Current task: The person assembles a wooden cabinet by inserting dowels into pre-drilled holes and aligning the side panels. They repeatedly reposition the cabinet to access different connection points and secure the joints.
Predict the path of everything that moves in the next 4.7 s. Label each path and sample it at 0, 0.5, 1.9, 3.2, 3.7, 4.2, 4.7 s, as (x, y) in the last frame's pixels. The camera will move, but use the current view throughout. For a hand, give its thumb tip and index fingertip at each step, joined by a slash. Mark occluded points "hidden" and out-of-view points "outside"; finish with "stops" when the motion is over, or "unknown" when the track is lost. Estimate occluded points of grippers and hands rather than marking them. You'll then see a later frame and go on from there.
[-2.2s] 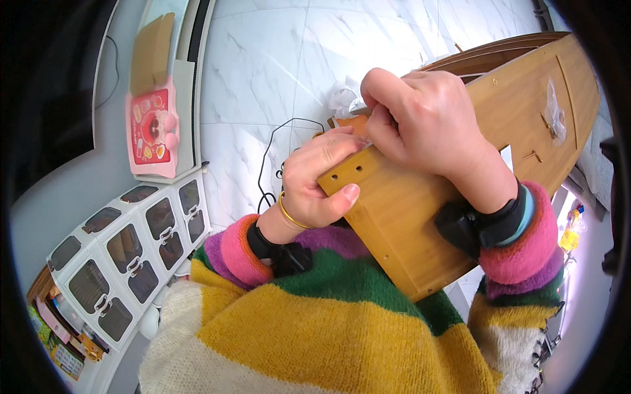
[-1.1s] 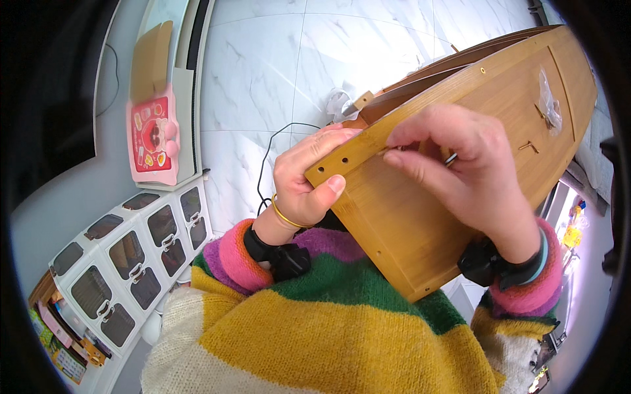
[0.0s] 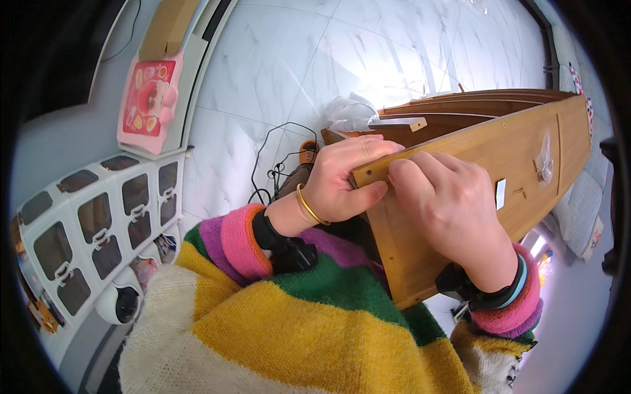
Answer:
wooden shelf cabinet: (488, 177) (493, 187) (499, 198) (505, 195) stops
silver Allen key: hidden hidden (418, 119) (404, 127) (410, 128) (423, 152) (408, 143)
left hand: (384, 184)/(395, 150) (379, 166)/(387, 135) (391, 133)/(388, 127) (399, 128)/(399, 113) (399, 129)/(400, 115) (401, 126)/(400, 117) (401, 128)/(402, 120)
right hand: (411, 185)/(415, 183) (399, 158)/(406, 151) (444, 140)/(430, 102) (421, 133)/(420, 122) (417, 129)/(420, 125) (415, 120)/(420, 121) (414, 149)/(409, 129)

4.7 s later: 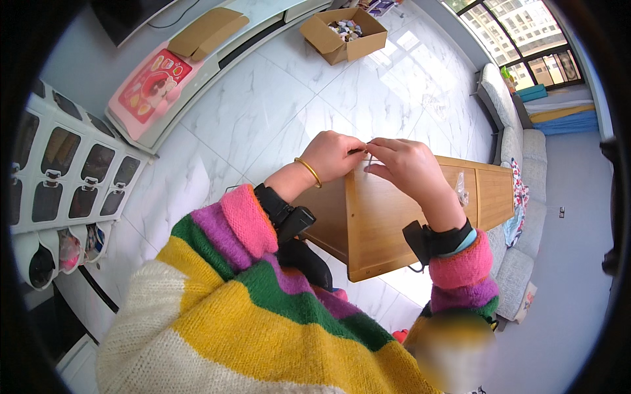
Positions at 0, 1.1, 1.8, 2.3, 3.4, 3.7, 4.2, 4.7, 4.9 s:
wooden shelf cabinet: (429, 202) (412, 203) (415, 204) (415, 198) (421, 203) (425, 201) (426, 204) (418, 202) (419, 204)
silver Allen key: (370, 159) (379, 145) (360, 158) (382, 145) (380, 145) (380, 159) (361, 161) (377, 144) (382, 152)
left hand: (365, 154)/(365, 152) (360, 158)/(370, 156) (365, 153)/(373, 154) (363, 155)/(371, 154) (353, 152)/(364, 154) (358, 175)/(366, 154) (358, 188)/(367, 159) (355, 177)/(361, 153) (356, 178)/(362, 154)
right hand: (373, 163)/(372, 150) (386, 146)/(377, 126) (366, 179)/(374, 173) (380, 125)/(388, 132) (389, 150)/(386, 133) (387, 169)/(395, 175) (352, 161)/(363, 157) (383, 137)/(384, 132) (391, 151)/(392, 142)

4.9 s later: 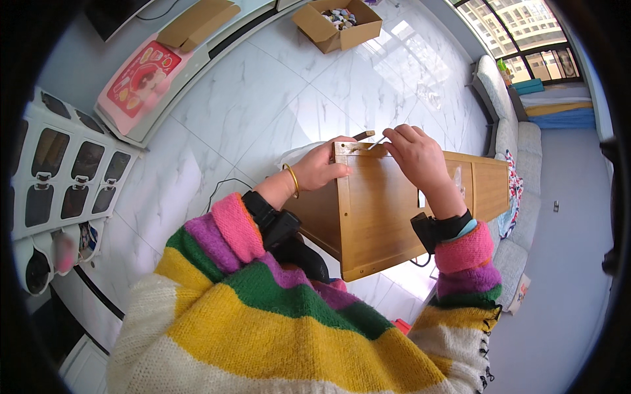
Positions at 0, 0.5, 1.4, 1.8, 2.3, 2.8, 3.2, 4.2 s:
silver Allen key: (377, 144) (374, 130) stops
left hand: (349, 170)/(356, 145) (344, 158)/(351, 134) (331, 150)/(336, 128) (332, 152)/(338, 129) (332, 151)/(336, 126) (338, 160)/(343, 132) (337, 165)/(343, 137) (333, 140)/(348, 148)
right hand: (386, 142)/(387, 133) (383, 136)/(375, 111) (393, 214)/(387, 202) (391, 218)/(384, 205) (402, 188)/(397, 170) (393, 205)/(388, 188) (389, 208)/(384, 185) (388, 215)/(389, 183)

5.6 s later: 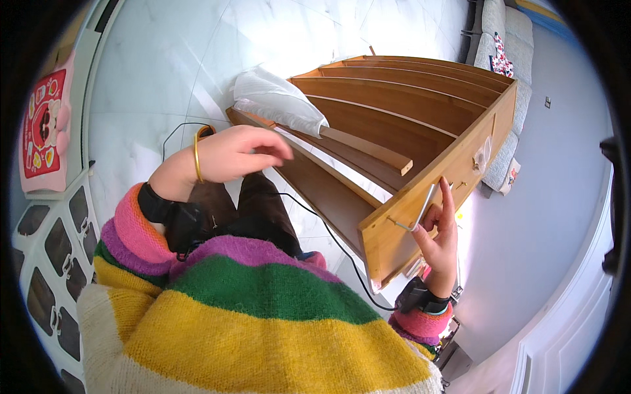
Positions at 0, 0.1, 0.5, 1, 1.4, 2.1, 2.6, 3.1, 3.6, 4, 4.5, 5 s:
wooden shelf cabinet: (414, 143) (415, 142) (396, 129) (399, 120) (411, 139) (427, 166) (433, 181) (430, 180) (430, 184) (419, 168) stops
wooden rail in plastic wrap: (325, 132) (325, 132) (325, 132) (324, 128) (308, 140) (302, 147) (289, 109) (279, 117) (270, 125) (339, 77) (341, 95) (333, 95)
left hand: (271, 167)/(287, 161) (314, 179)/(330, 172) (377, 167)/(386, 150) (369, 171)/(381, 158) (360, 190)/(377, 179) (374, 224)/(382, 202) (358, 185)/(363, 179) (358, 160)/(365, 146) (368, 142)/(377, 119) (346, 158)/(390, 119) (368, 142)/(395, 123) (367, 146)/(393, 128)
right hand: (412, 226)/(444, 180) (412, 228)/(443, 181) (418, 230)/(448, 186) (418, 228)/(446, 185) (411, 230)/(440, 185) (405, 229)/(431, 186) (402, 217)/(424, 181) (410, 240)/(431, 228) (397, 234)/(419, 218) (403, 230)/(421, 215) (410, 227)/(427, 213) (410, 228)/(427, 214)

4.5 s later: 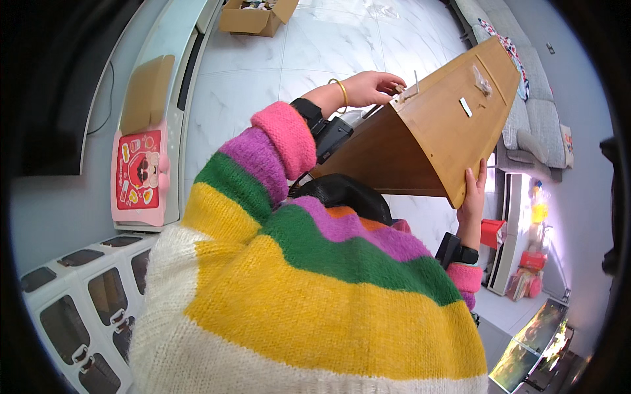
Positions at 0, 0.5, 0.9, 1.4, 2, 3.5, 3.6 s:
left hand: (393, 102)/(405, 87) (393, 103)/(406, 91) (393, 102)/(406, 88) (394, 104)/(408, 86) (383, 99)/(390, 90) (373, 101)/(370, 112) (373, 101)/(372, 112)
right hand: (470, 169)/(481, 158) (470, 171)/(481, 159) (472, 173)/(482, 160) (473, 180)/(483, 167) (464, 178)/(477, 165) (439, 204)/(429, 197) (438, 204)/(429, 198)

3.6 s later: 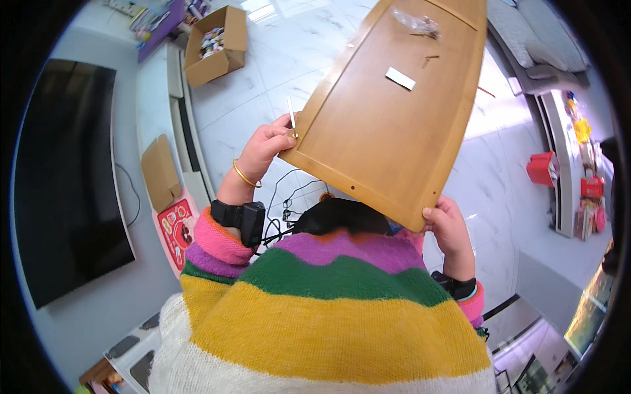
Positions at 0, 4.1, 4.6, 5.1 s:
wooden shelf cabinet: (394, 96) (393, 116) (394, 113) (356, 101)
right hand: (424, 207)/(413, 202) (415, 254)/(370, 213) (411, 255)/(367, 213) (405, 254)/(368, 211)

